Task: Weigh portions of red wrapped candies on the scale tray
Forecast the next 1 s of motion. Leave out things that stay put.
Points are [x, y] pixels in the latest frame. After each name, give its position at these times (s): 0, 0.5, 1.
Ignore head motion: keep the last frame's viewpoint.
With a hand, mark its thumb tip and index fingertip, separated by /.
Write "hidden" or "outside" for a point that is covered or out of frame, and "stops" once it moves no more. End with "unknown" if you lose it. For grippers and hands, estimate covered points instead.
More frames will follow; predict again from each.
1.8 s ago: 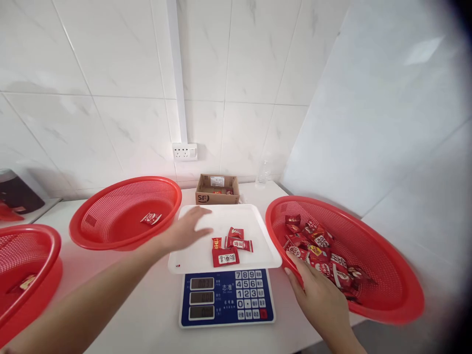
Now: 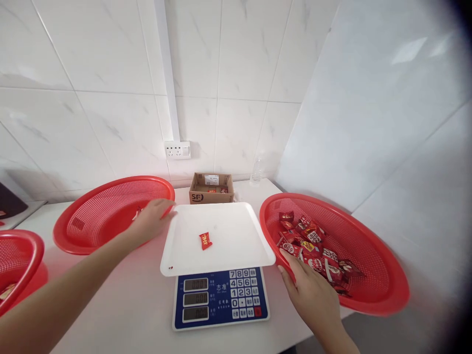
bunch of flat red candy packets: [146, 201] [142, 219] hidden
small orange-red candy: [205, 240] [198, 238] [137, 221]
left hand: [177, 212]/[176, 208] [205, 238]/[208, 235] [148, 219]/[148, 216]

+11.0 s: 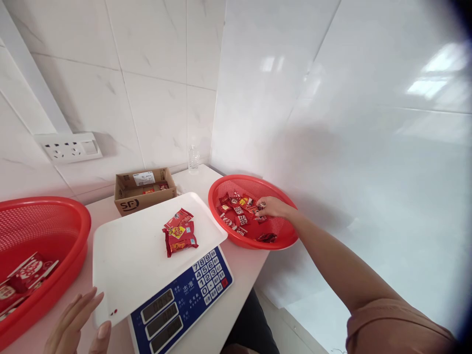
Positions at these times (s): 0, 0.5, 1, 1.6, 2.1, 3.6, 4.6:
handful of dark red candies: [260, 210] [260, 202] [198, 236] [155, 255] [157, 254] [156, 257] [153, 254]
right hand: [256, 216]/[256, 209] [260, 206]/[256, 203] [188, 250]/[180, 233] [159, 231]/[149, 215] [159, 240]/[150, 216] [162, 314]/[157, 296] [187, 270]/[183, 246]

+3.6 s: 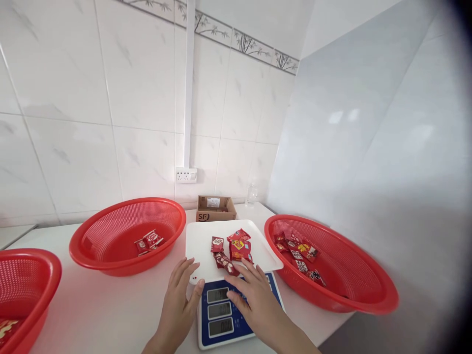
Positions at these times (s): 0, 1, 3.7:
left hand: [199, 280]/[199, 266] [199, 280]/[198, 266] [185, 269]/[183, 260]
right hand: [228, 290]/[223, 279] [251, 265]/[247, 249] [295, 251]/[284, 243]

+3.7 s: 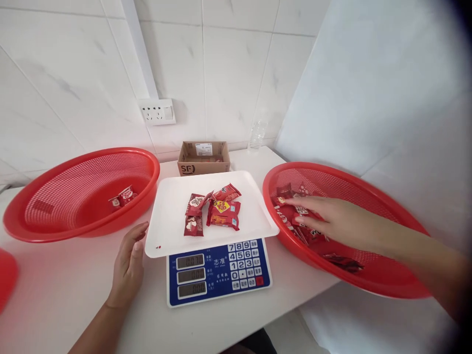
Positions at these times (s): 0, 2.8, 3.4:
red candy packet with white edge: hidden [251, 193] [198, 239]
right hand: [297, 215]/[284, 202] [266, 193]/[251, 191] [192, 240]/[194, 198]

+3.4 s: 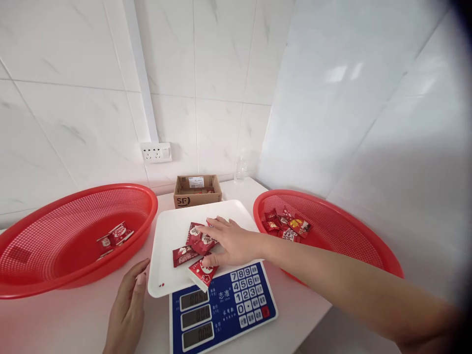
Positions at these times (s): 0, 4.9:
red candy packet with white edge: [204, 269] [217, 249]
right hand: [200, 269]/[196, 228] [272, 250]/[260, 246]

